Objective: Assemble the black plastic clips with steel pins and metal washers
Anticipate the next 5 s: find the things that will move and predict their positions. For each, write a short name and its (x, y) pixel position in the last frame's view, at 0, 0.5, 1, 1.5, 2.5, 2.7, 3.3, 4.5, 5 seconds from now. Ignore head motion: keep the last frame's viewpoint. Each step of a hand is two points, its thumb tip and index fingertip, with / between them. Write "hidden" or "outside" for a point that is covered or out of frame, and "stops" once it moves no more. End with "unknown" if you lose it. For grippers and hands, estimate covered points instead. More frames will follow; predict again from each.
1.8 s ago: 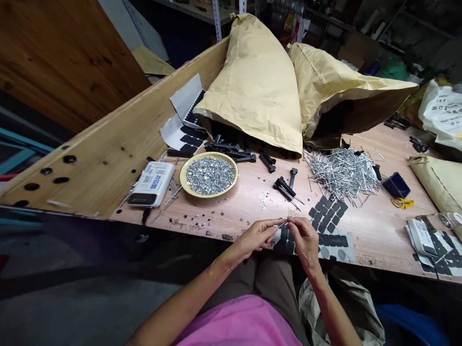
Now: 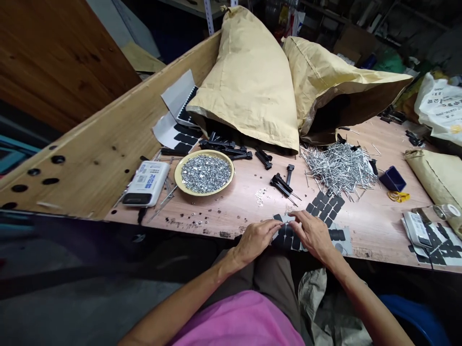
black plastic clip with steel pin: (279, 228) (280, 230) (280, 231) (283, 231) (292, 232) (295, 250) (311, 267) (309, 273) (294, 284)
black plastic clip with steel pin: (280, 188) (280, 188) (280, 188) (280, 188) (280, 188) (280, 188) (280, 188) (289, 208) (289, 212)
left hand: (278, 227)/(285, 225) (282, 228)/(287, 229) (282, 231)/(289, 232) (284, 231)/(289, 229) (299, 222)/(299, 220) (305, 226)/(303, 227) (294, 191)/(293, 197) (302, 203)/(304, 202) (299, 205)/(300, 206)
right hand: (288, 221)/(287, 222) (288, 223)/(286, 228) (287, 220)/(287, 230) (291, 226)/(290, 229) (301, 225)/(295, 227) (299, 233)/(290, 230) (311, 255)/(305, 264) (294, 257)/(293, 265) (290, 258)/(290, 266)

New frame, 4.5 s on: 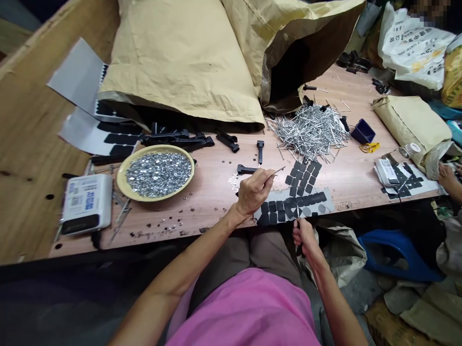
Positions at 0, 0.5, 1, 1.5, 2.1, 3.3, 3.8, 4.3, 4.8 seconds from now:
black plastic clip with steel pin: (298, 235) (286, 249) (329, 233) hidden hidden hidden hidden hidden hidden
black plastic clip with steel pin: (261, 184) (263, 187) (227, 231) (218, 214) (230, 207) (239, 214) (244, 209) (244, 211) (247, 209)
left hand: (274, 175)/(277, 174) (272, 178)/(274, 179) (240, 205)/(240, 207) (229, 202)/(233, 195) (242, 193)/(247, 190) (253, 205)/(260, 203) (254, 205)/(261, 204) (255, 206)/(263, 209) (256, 206)/(263, 204)
right hand: (282, 226)/(282, 234) (279, 229)/(280, 235) (325, 229)/(326, 228) (246, 177)/(243, 179) (244, 184)/(250, 183) (255, 199)/(251, 201) (255, 200)/(255, 204) stops

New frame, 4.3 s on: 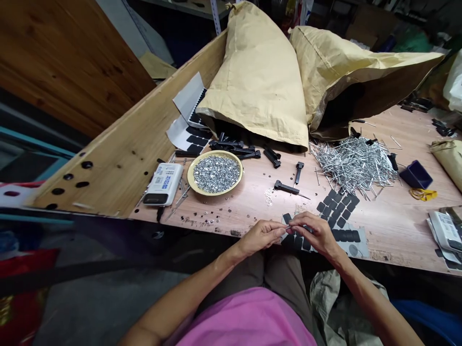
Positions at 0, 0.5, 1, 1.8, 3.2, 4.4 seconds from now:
black plastic clip with steel pin: (277, 232) (281, 230) (281, 222) (283, 227) (288, 226) (292, 220)
left hand: (288, 229)/(293, 234) (289, 230)/(293, 229) (289, 222)/(295, 217) (291, 229)/(296, 226) (289, 226)/(298, 224) (293, 219)/(302, 212)
right hand: (293, 227)/(286, 227) (291, 226)/(288, 227) (294, 212)/(290, 213) (297, 223)/(293, 223) (299, 223)/(293, 223) (300, 208)/(296, 223)

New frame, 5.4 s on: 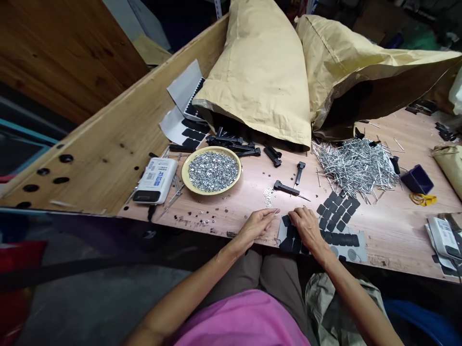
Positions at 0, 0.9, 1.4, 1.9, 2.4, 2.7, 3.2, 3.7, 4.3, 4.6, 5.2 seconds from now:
black plastic clip with steel pin: (267, 219) (278, 223) (278, 225) (281, 228) (283, 231) (284, 231) (286, 232) (287, 232) (287, 231) (288, 228) (274, 232)
left hand: (279, 212)/(280, 210) (290, 216)/(293, 216) (291, 223)/(295, 220) (291, 229)/(297, 228) (293, 233)/(298, 233) (292, 231)/(300, 231) (294, 232)/(301, 233) (291, 232)/(293, 238) (295, 232)/(295, 241) (293, 230)/(297, 230) (286, 231)/(288, 238)
right hand: (291, 215)/(287, 215) (294, 213)/(299, 211) (294, 219)/(289, 218) (294, 224)/(291, 225) (296, 228)/(292, 229) (298, 228)/(294, 228) (300, 229)/(295, 228) (302, 234)/(295, 231) (301, 232)/(294, 230) (300, 225)/(295, 227) (293, 221)/(288, 222)

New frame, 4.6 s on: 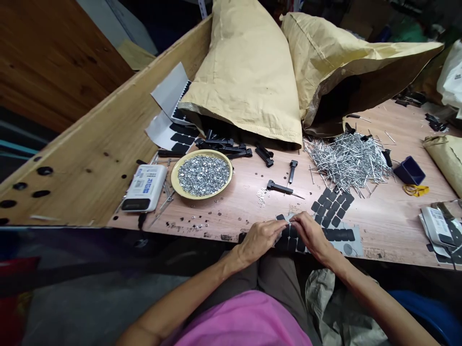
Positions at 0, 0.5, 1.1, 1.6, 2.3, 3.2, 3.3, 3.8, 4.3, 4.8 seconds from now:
black plastic clip with steel pin: (281, 226) (267, 232) (216, 249) (225, 231) (256, 217) (267, 221) (268, 222) (272, 228) (275, 227) (277, 227)
left hand: (287, 228)/(291, 227) (278, 229)/(281, 236) (220, 245)/(233, 245) (232, 226)/(243, 226) (263, 212)/(271, 211) (275, 218)/(280, 210) (276, 220)/(281, 212) (280, 225)/(287, 223) (283, 229)/(288, 225) (279, 229)/(288, 225)
right hand: (293, 223)/(288, 225) (286, 219)/(281, 220) (235, 225)/(228, 224) (266, 204)/(261, 205) (268, 204)/(275, 202) (281, 215)/(275, 211) (283, 215)/(276, 210) (287, 222)/(280, 221) (289, 224)/(282, 222) (288, 227)/(281, 225)

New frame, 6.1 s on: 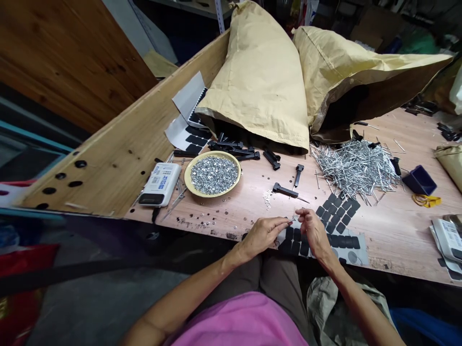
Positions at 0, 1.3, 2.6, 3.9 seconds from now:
black plastic clip with steel pin: (283, 225) (284, 226) (290, 226) (297, 230)
left hand: (286, 224)/(294, 224) (295, 225)/(299, 226) (290, 226)/(299, 224) (310, 226)/(313, 229)
right hand: (304, 215)/(292, 215) (299, 222)/(292, 219) (303, 215)/(301, 230) (310, 229)/(305, 231)

